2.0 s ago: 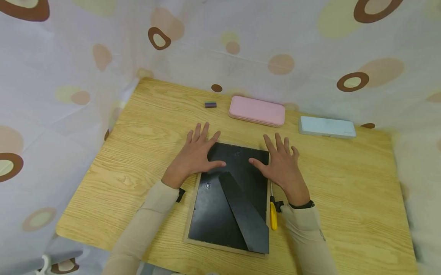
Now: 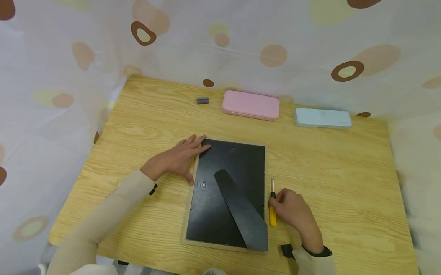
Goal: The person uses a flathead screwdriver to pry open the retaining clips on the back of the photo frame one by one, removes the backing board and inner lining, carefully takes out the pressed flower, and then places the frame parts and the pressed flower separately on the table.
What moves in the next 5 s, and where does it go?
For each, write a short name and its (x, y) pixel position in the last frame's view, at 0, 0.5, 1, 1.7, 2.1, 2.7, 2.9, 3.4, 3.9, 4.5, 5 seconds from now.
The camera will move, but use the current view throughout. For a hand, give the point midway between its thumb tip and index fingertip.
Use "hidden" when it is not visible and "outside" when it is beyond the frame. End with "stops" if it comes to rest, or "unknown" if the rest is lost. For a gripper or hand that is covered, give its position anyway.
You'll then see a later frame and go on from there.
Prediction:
yellow-handled flathead screwdriver: (273, 205) (262, 179) (237, 163) (221, 160) (220, 158) (220, 158) (220, 157) (219, 157) (217, 156) (212, 153) hidden
right hand: (276, 199) (266, 179) (237, 164) (221, 160) (220, 159) (220, 159) (219, 159) (218, 159) (216, 158) (213, 157) (208, 151)

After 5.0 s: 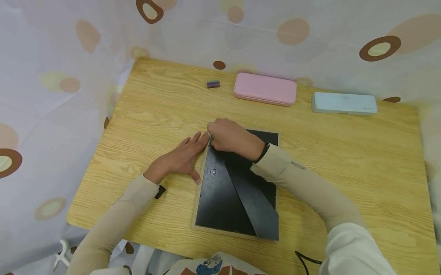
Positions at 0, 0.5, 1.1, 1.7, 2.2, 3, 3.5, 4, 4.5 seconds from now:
wooden photo frame with black backing: (239, 180) (239, 180) (239, 180) (239, 180) (239, 180) (244, 179) (250, 171) (253, 166) (255, 162)
yellow-handled flathead screwdriver: hidden hidden hidden hidden (225, 140) (245, 148) (249, 151) (249, 158) (239, 177)
left hand: (211, 158) (213, 159) (212, 160) (211, 160) (209, 176) (211, 193) (219, 185) unknown
right hand: (219, 140) (210, 138) (198, 135) (212, 136) (225, 143) (245, 150) (249, 152) (249, 159) (240, 177)

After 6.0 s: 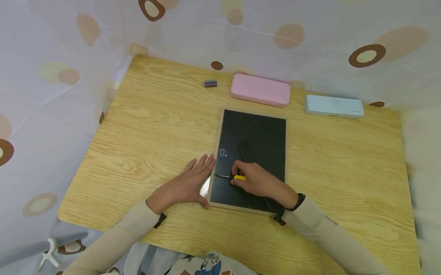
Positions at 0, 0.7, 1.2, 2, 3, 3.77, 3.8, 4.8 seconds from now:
yellow-handled flathead screwdriver: (236, 177) (236, 176) (234, 175) (223, 174) hidden hidden hidden (253, 157)
right hand: (237, 178) (237, 177) (234, 176) (227, 176) (209, 169) (208, 169) (209, 168) (251, 158)

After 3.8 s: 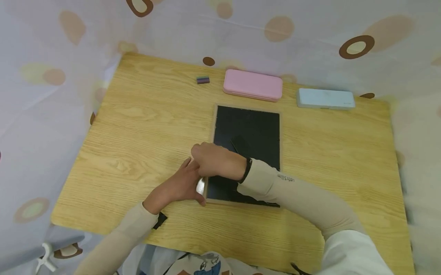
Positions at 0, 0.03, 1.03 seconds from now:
left hand: (215, 182) (215, 182) (212, 172)
right hand: (203, 166) (204, 166) (246, 154)

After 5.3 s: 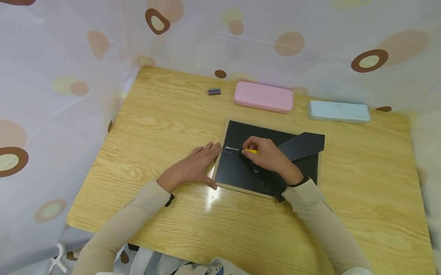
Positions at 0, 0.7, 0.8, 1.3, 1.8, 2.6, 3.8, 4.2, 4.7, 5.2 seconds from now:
yellow-handled flathead screwdriver: (247, 150) (246, 150) (246, 151) (245, 149) (241, 148) hidden hidden hidden (252, 142) (267, 157)
right hand: (247, 151) (245, 151) (244, 151) (243, 150) (238, 149) (229, 143) (217, 134) (230, 141) (248, 142) (264, 156)

